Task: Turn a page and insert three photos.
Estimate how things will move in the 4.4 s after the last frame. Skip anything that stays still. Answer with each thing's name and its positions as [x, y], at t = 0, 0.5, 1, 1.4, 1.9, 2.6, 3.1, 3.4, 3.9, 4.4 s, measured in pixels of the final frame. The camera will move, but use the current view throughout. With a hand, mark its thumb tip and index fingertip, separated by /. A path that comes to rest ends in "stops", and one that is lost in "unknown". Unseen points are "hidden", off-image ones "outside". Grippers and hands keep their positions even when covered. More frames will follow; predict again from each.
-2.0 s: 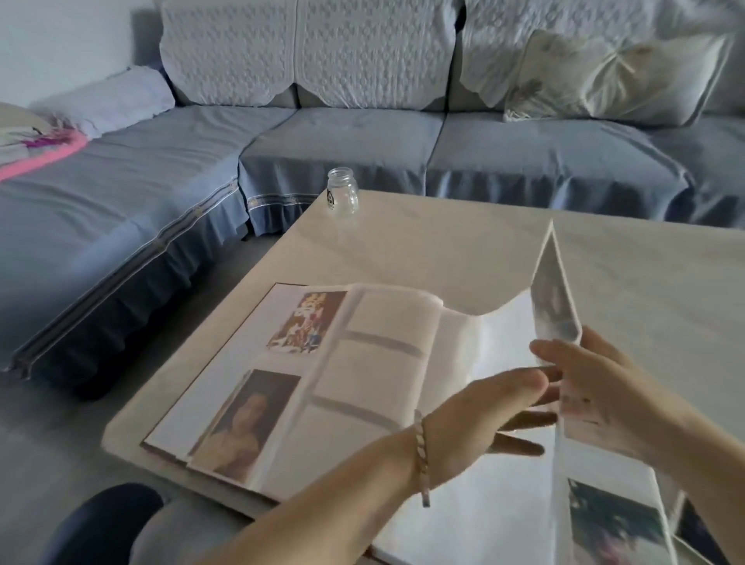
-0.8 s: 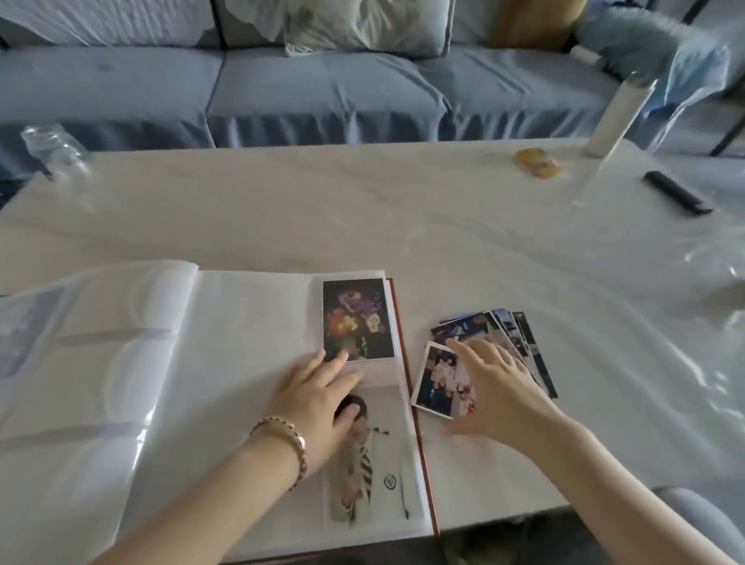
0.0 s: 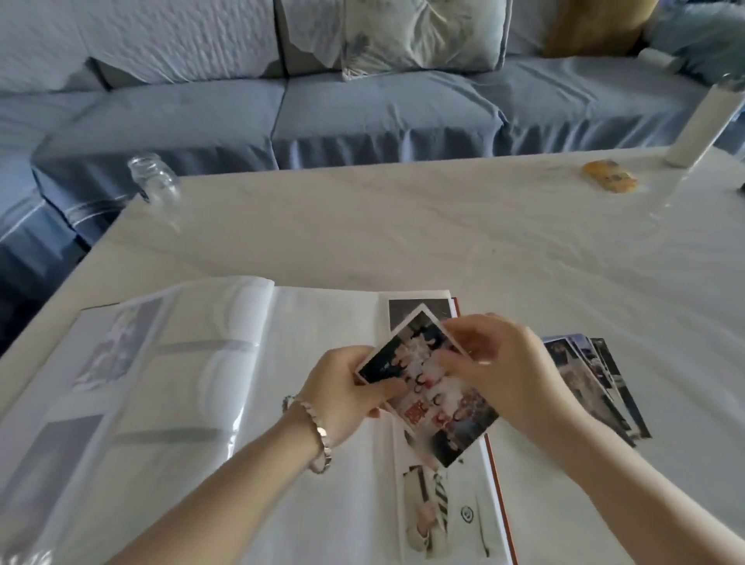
white-bordered photo of a group in light clothes: [428, 384] [366, 389] [318, 323] [95, 311] [65, 312] [117, 333] [159, 324] [179, 315] [177, 313] [189, 306]
white-bordered family photo with children: hidden [326, 436] [331, 403] stops
left hand: [405, 379]/[401, 378] [315, 374]/[317, 365] [316, 365]/[311, 351] [80, 339]/[68, 317] [40, 339]/[7, 309] [83, 345]/[81, 316] [127, 335]/[135, 311] [145, 327]/[152, 320] [159, 311]/[144, 313] [157, 312]/[146, 305]
right hand: [427, 354]/[428, 318] [403, 363]/[403, 362] [368, 316]/[362, 321] [195, 352]/[212, 303] [185, 363]/[218, 356] [166, 377]/[186, 333] [183, 377]/[208, 358] [166, 377]/[206, 316] [211, 380]/[248, 318] [202, 385]/[246, 319]

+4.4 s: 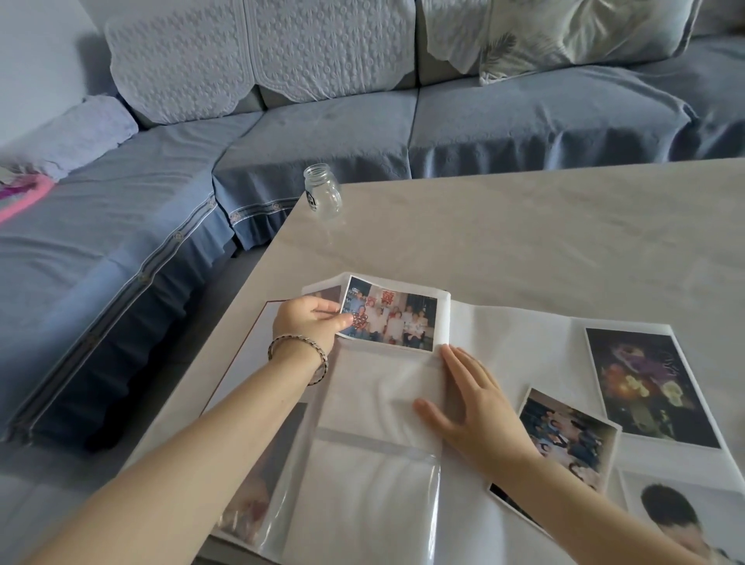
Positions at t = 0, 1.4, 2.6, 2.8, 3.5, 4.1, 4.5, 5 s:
white-bordered family photo with children: [561, 452] [561, 452] [557, 471] [565, 466] [418, 350] [252, 372] [276, 401] [310, 396]
left hand: [352, 316]/[342, 308] [340, 302]/[332, 285] [415, 384]/[427, 375] [429, 390]/[445, 384] [369, 365]/[367, 340] [198, 393]/[192, 358] [223, 409]/[223, 378] [264, 395]/[272, 367]
right hand: [413, 401]/[436, 334] [424, 402]/[442, 334] [551, 456]/[563, 381] [570, 422]/[580, 417] [533, 360]/[507, 372] [394, 357]/[384, 326] [392, 358]/[385, 330] [389, 357]/[384, 333]

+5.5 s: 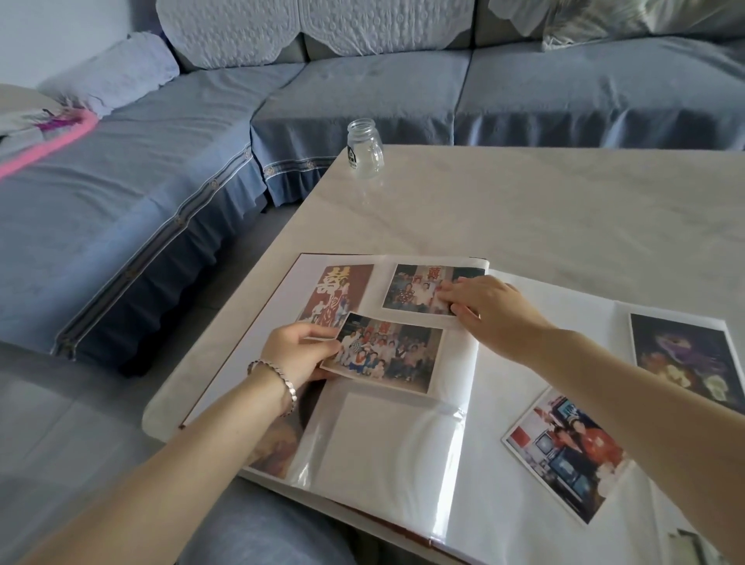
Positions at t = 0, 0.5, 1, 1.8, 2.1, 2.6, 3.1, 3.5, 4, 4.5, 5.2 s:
white-bordered family photo with children: [384, 352] [398, 352] [405, 349] [407, 353] [406, 351] [408, 346] [413, 338] [404, 351] stops
photo of a person in red with televisions: [570, 448] [570, 448] [570, 448] [570, 448] [570, 448] [570, 448] [570, 448] [570, 448] [570, 448] [567, 465] [392, 341]
left hand: [340, 347]/[341, 336] [377, 342]/[354, 327] [375, 326]/[355, 310] [361, 322]/[351, 305] [354, 318]/[350, 302] [372, 317]/[365, 317] [380, 298]/[374, 308] [395, 345]/[403, 308] [459, 380]/[430, 307] [455, 370]/[430, 318] [357, 348]/[332, 300]
right hand: [455, 296]/[433, 286] [453, 297]/[433, 289] [453, 296]/[433, 287] [454, 296]/[433, 287] [457, 285]/[438, 274] [460, 285]/[444, 266] [466, 280]/[448, 259] [483, 322]/[462, 294] [571, 401]/[610, 334] [577, 427]/[588, 406] [472, 338]/[459, 342]

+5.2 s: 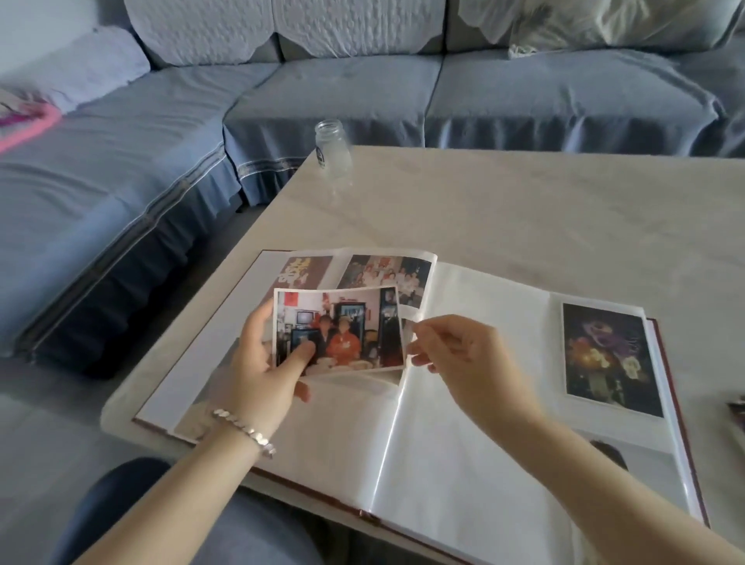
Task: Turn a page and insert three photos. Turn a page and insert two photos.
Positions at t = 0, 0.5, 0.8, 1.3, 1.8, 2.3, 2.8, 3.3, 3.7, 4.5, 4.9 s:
photo of a person in red with televisions: [338, 331] [208, 361] [211, 374] [227, 410] [267, 419] [312, 437] [311, 436] [315, 433] [316, 433] [319, 433] [348, 422]
left hand: [308, 340]/[284, 294] [184, 377]/[147, 325] [191, 385]/[157, 335] [193, 392]/[198, 351] [224, 388]/[231, 376] [264, 401]/[265, 403] [278, 411]/[265, 400] [267, 399]/[263, 393] [271, 401]/[259, 404] [263, 386]/[254, 391] [344, 406]/[349, 372]
right hand: [413, 327]/[402, 331] [363, 330]/[361, 297] [363, 332]/[363, 301] [365, 333]/[365, 303] [365, 332]/[366, 301] [364, 329]/[365, 298] [362, 330]/[365, 299] [365, 326]/[363, 301] [366, 328]/[363, 302] [366, 328]/[362, 300] [375, 322]/[365, 299]

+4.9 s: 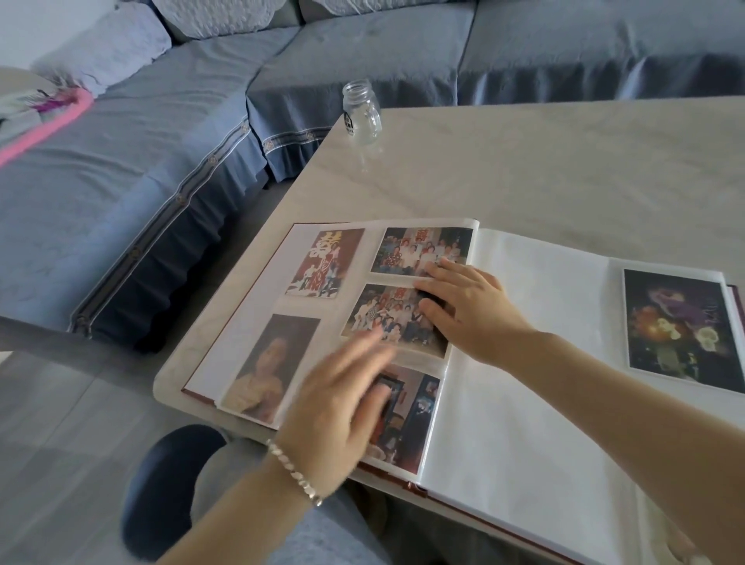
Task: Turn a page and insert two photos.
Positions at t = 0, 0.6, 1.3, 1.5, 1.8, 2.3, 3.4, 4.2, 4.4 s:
borderless photo of a group in dark clothes: hidden outside outside outside outside outside outside [648, 299] [580, 286]
left hand: [391, 380]/[394, 345] [443, 336]/[435, 317] [675, 367]/[691, 389] [716, 376]/outside outside outside [568, 342]/[521, 333] [559, 362]/[523, 329] [559, 362]/[522, 335]
right hand: [418, 293]/[407, 270] [535, 342]/[511, 328] outside outside outside outside outside [687, 313]/[704, 330] [617, 299]/[631, 314]

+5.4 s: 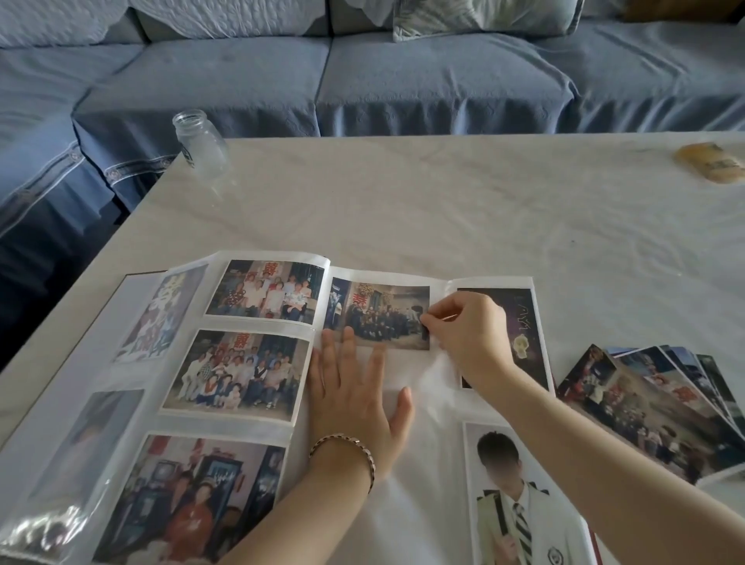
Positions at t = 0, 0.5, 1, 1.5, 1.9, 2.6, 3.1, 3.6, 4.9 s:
borderless brownish group photo: [638, 416] [638, 416] [633, 426] [669, 409] [583, 461] [541, 381] [487, 422] [406, 408] [381, 407]
left hand: [397, 391]/[371, 366] [399, 397]/[377, 373] [410, 390]/[403, 339] [413, 379]/[403, 334] [498, 398]/[485, 420] [388, 428]/[337, 401] [387, 430]/[337, 401] [396, 436]/[350, 396] [396, 435]/[350, 401]
right hand: [425, 312]/[427, 315] [434, 309]/[444, 273] [576, 387]/[586, 348] [662, 370]/[655, 360] [564, 400]/[556, 375] [585, 399]/[573, 389] [531, 420]/[525, 427] [454, 392]/[453, 394] [445, 395]/[435, 405]

